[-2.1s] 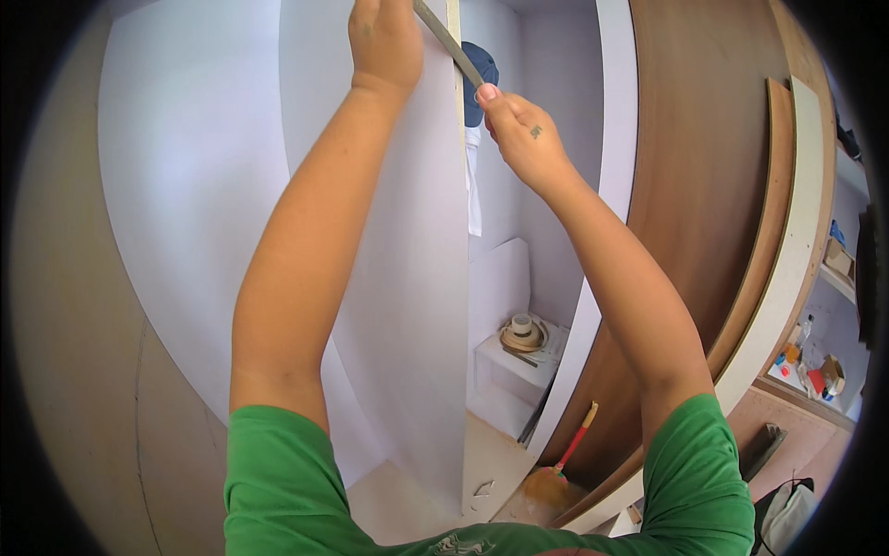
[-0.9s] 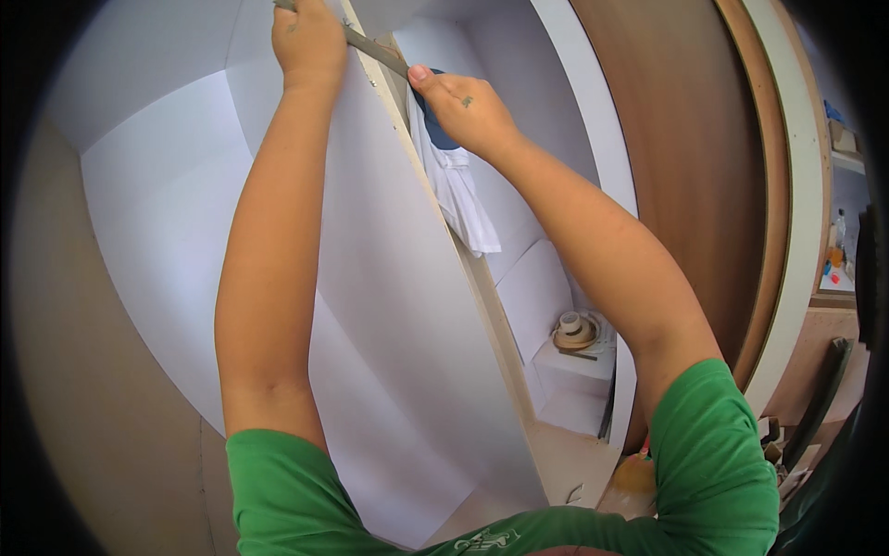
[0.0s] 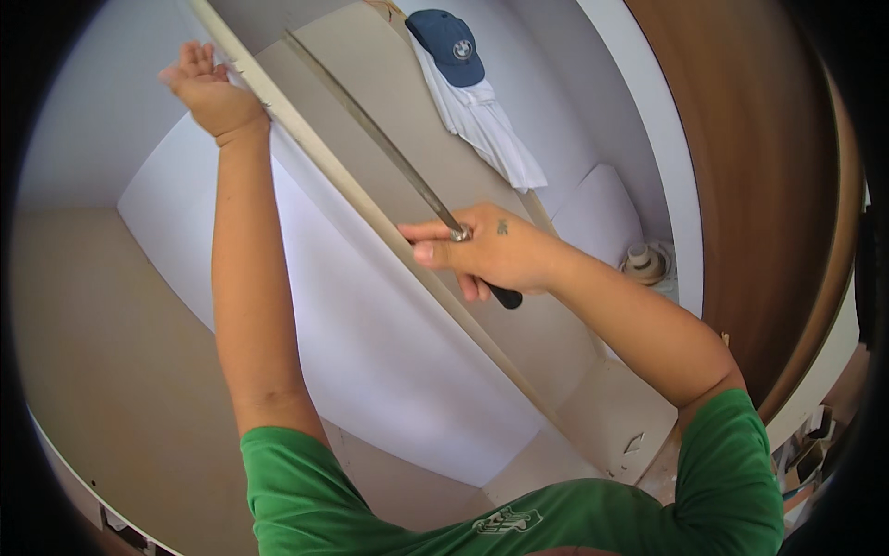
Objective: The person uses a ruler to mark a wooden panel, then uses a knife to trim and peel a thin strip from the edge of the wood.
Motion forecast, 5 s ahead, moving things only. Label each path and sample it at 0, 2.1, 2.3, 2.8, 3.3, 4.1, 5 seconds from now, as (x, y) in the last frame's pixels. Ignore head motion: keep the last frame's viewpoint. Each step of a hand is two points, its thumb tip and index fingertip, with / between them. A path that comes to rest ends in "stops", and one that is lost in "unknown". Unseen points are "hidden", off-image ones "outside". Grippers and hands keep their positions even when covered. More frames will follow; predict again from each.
long metal file with black handle: (414, 178) (617, 388) (635, 398) (636, 407) (638, 373) (302, 96) (296, 67)
left hand: (157, 79)/(194, 39) (181, 93)/(202, 66) (194, 66)/(216, 47) (201, 69)/(224, 51) (198, 70)/(229, 46) (155, 124)/(183, 67) (185, 61)/(192, 35)
right hand: (414, 253)/(413, 239) (622, 416)/(626, 421) (639, 427)/(645, 435) (641, 450)/(647, 437) (638, 408)/(639, 406) (344, 106)/(404, 125) (316, 64)/(383, 89)

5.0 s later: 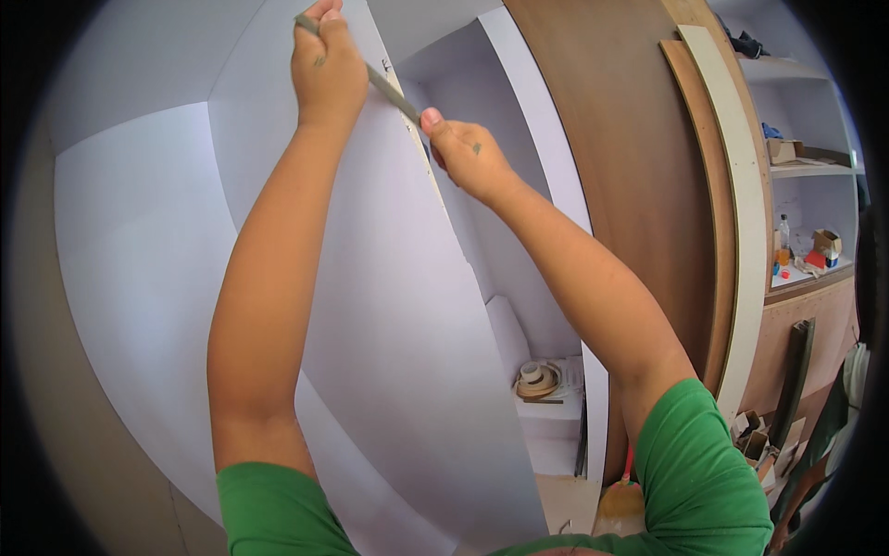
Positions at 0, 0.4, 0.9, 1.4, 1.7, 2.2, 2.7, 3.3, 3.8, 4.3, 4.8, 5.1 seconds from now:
long metal file with black handle: (401, 103) (407, 110) (404, 94) (412, 97) (417, 94) (408, 104) (404, 98) (395, 87) (407, 86) (406, 73) (399, 72) (405, 66)
left hand: (330, 12)/outside (324, 14)/(327, 5) outside outside (359, 5)/(330, 2) (326, 9)/(316, 9) (326, 2)/outside outside outside outside outside outside
right hand: (424, 112)/(442, 165) (427, 117)/(445, 169) (423, 103)/(436, 160) (430, 106)/(441, 159) (435, 102)/(443, 156) (434, 121)/(458, 169) (432, 114)/(451, 165) (426, 100)/(443, 158) (430, 96)/(438, 150) (428, 87)/(437, 139) (431, 87)/(442, 139) (425, 78)/(435, 132)

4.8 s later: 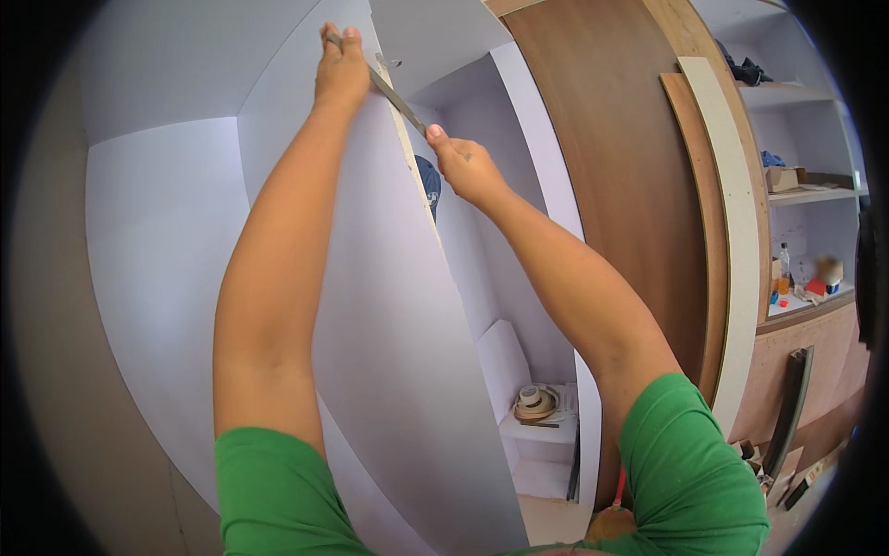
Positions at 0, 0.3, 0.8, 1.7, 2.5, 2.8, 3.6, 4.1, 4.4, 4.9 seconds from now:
long metal file with black handle: (406, 111) (412, 106) (423, 115) hidden hidden hidden (617, 385) (473, 193) (419, 153) (422, 134)
left hand: (355, 30)/(329, 29) (363, 20)/(335, 17) (369, 24)/(330, 20) (366, 36)/(369, 29) (349, 44)/(312, 31) (365, 61)/(312, 51) (344, 113)/(329, 104) (390, 162)/(364, 134) (346, 101)/(345, 83) (352, 104)/(348, 86)
right hand: (433, 128)/(443, 173) (429, 117)/(438, 166) (441, 123)/(449, 169) (636, 535)/outside (647, 524)/(647, 541) (649, 525)/(650, 540) (627, 414)/(618, 408) (483, 221)/(474, 222) (432, 162)/(451, 202) (431, 141)/(449, 184)

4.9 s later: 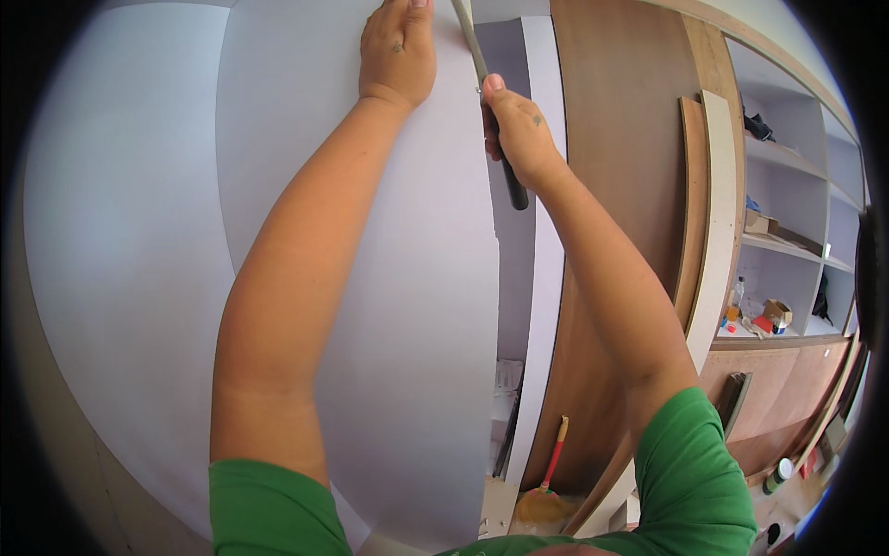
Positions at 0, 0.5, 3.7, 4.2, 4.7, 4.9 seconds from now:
long metal file with black handle: (479, 63) (541, 50) hidden hidden hidden hidden
left hand: (415, 0)/outside (425, 20)/outside unknown
right hand: (490, 72)/(488, 126) (537, 68)/(521, 62) outside outside outside outside

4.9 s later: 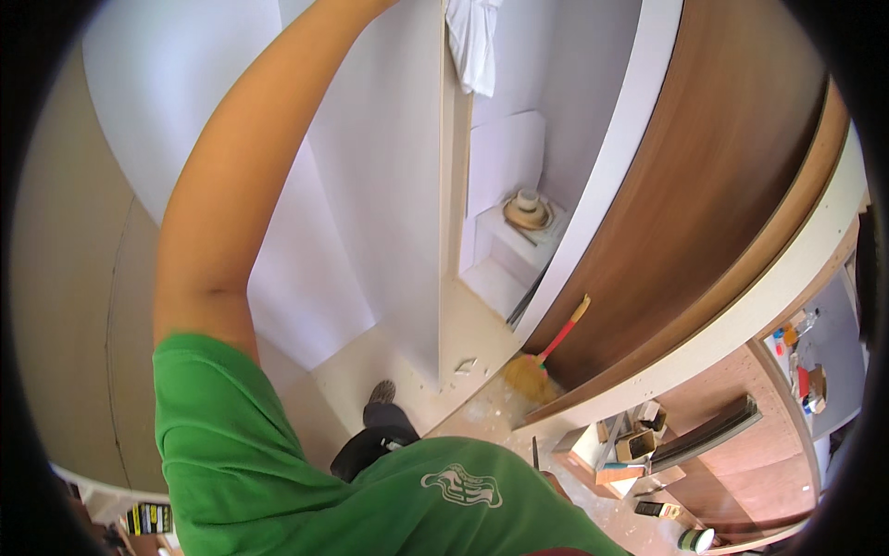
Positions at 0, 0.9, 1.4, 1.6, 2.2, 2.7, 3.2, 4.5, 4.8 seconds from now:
long metal file with black handle: hidden (591, 262) (658, 37) outside hidden outside outside outside outside
left hand: outside (370, 29)/outside (365, 34)/outside (364, 37)/outside (368, 50)/outside (371, 43)/outside unknown
right hand: (522, 481)/(521, 481) (579, 255)/(591, 248) (624, 58)/(649, 49) outside outside outside outside outside/(392, 21) outside/(407, 17)

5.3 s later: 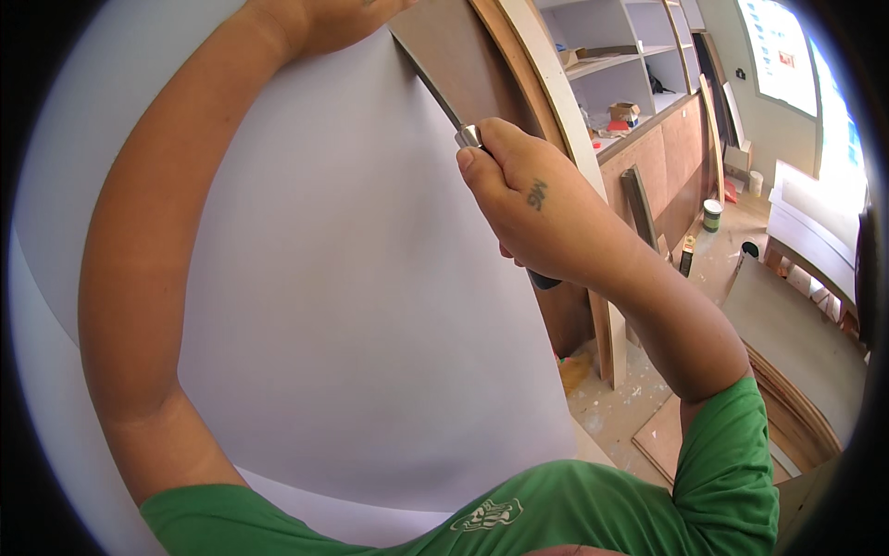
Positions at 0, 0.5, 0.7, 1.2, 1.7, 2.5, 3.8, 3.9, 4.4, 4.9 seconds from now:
long metal file with black handle: (447, 108) (471, 125) (471, 131) (456, 128) (471, 124) (557, 165) (498, 177) (504, 184) (494, 186) (490, 173)
left hand: outside/(350, 15) (430, 3)/(371, 23) (428, 0)/(363, 29) (422, 5)/(358, 32) (412, 7)/(380, 17) (408, 71)/(411, 77) (416, 55)/(395, 68) (432, 57)/(407, 72) (429, 53)/(388, 73) (438, 38)/(390, 47)
right hand: (467, 154)/(492, 181) (507, 189)/(529, 217) (507, 194)/(524, 224) (484, 182)/(510, 211) (501, 178)/(523, 208) (589, 225)/(585, 248) (532, 245)/(557, 261) (534, 251)/(559, 267) (521, 250)/(543, 264) (521, 228)/(539, 242)

